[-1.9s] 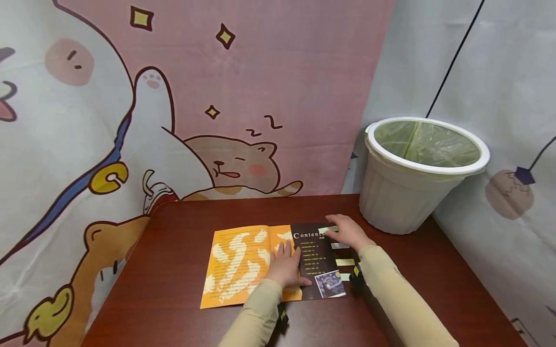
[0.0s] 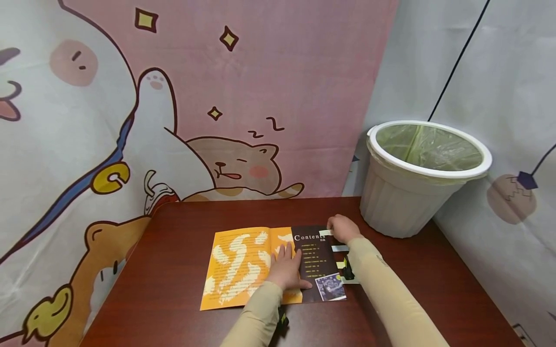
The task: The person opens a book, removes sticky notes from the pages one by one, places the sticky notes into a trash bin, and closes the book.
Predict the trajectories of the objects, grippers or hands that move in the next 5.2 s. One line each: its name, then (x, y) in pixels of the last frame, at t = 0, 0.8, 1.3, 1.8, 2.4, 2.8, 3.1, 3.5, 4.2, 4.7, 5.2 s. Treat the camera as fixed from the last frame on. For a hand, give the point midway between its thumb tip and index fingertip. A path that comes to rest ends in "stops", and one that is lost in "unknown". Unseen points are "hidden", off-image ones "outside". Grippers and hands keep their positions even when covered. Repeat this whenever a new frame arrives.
narrow pale green sticky tab: (328, 232) (340, 233) (346, 237) (362, 215) (394, 173) (420, 140) (425, 134) (425, 131) (431, 132) hidden hidden
right hand: (334, 231) (346, 234) (353, 236) (369, 214) (403, 171) (433, 138) (439, 132) (441, 128) (448, 130) (426, 130) (402, 135)

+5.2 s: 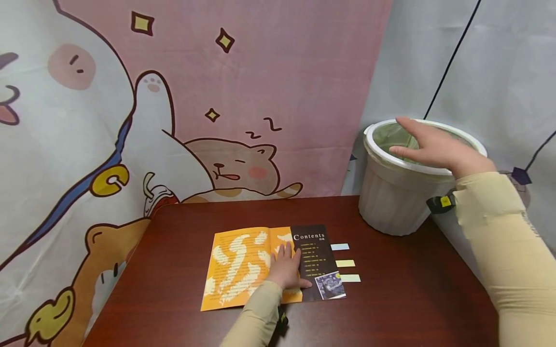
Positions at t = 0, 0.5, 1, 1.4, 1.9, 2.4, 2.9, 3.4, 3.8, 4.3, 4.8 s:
right hand: (398, 133) (375, 163) (338, 231) (326, 261) (322, 270) unknown

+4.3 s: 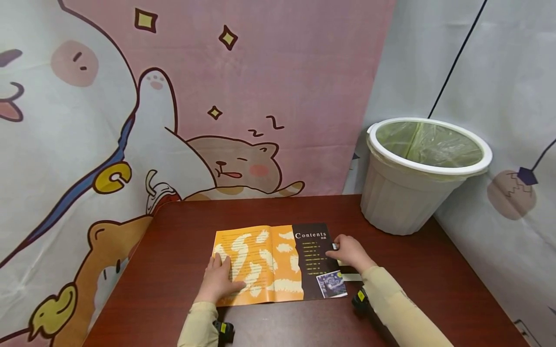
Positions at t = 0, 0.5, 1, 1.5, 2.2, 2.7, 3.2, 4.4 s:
right hand: (335, 251) (334, 254) (335, 253) (334, 253) (329, 247) (328, 244) (324, 239) (290, 249)

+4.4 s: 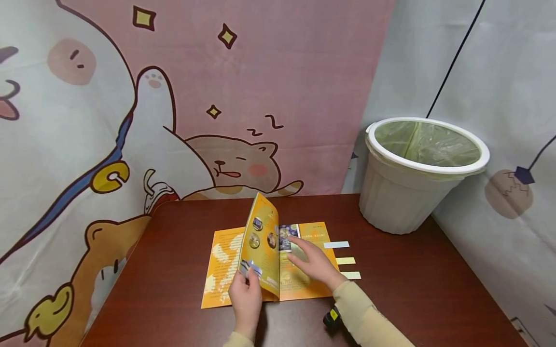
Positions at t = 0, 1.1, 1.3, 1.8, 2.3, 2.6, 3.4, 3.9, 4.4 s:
left hand: (256, 269) (229, 290) (222, 287) (218, 268) (256, 262) (265, 268) unknown

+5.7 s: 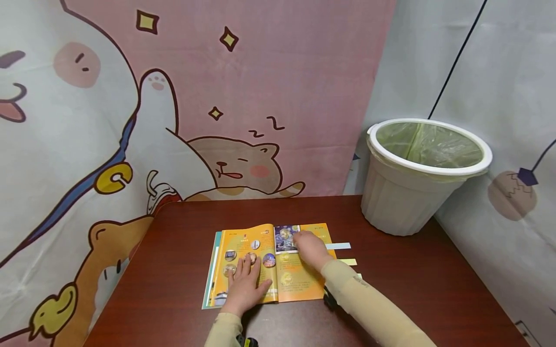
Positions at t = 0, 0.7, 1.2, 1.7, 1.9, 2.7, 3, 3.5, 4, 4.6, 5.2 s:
wide pale green sticky note: (299, 242) (309, 245) (327, 246) (341, 250) (343, 249) (390, 190) (416, 148) (435, 118) (440, 117) (418, 161) hidden
right hand: (300, 245) (314, 242) (335, 244) (349, 247) (351, 245) (400, 186) (430, 145) (448, 111) (449, 111) (443, 115) (408, 127)

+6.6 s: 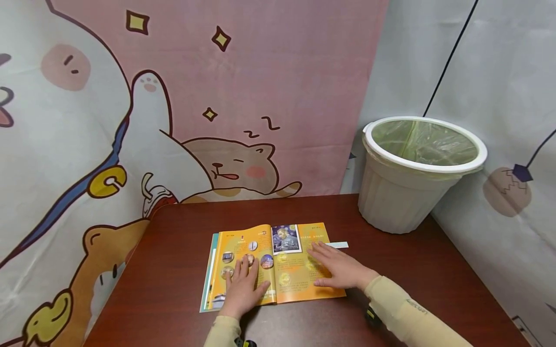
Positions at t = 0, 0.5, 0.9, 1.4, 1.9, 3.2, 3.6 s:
left hand: (266, 272) (266, 270) (284, 255) (312, 268) (314, 274) unknown
right hand: (314, 268) (314, 278) (314, 279) (315, 279) (316, 276) (333, 244) (334, 247)

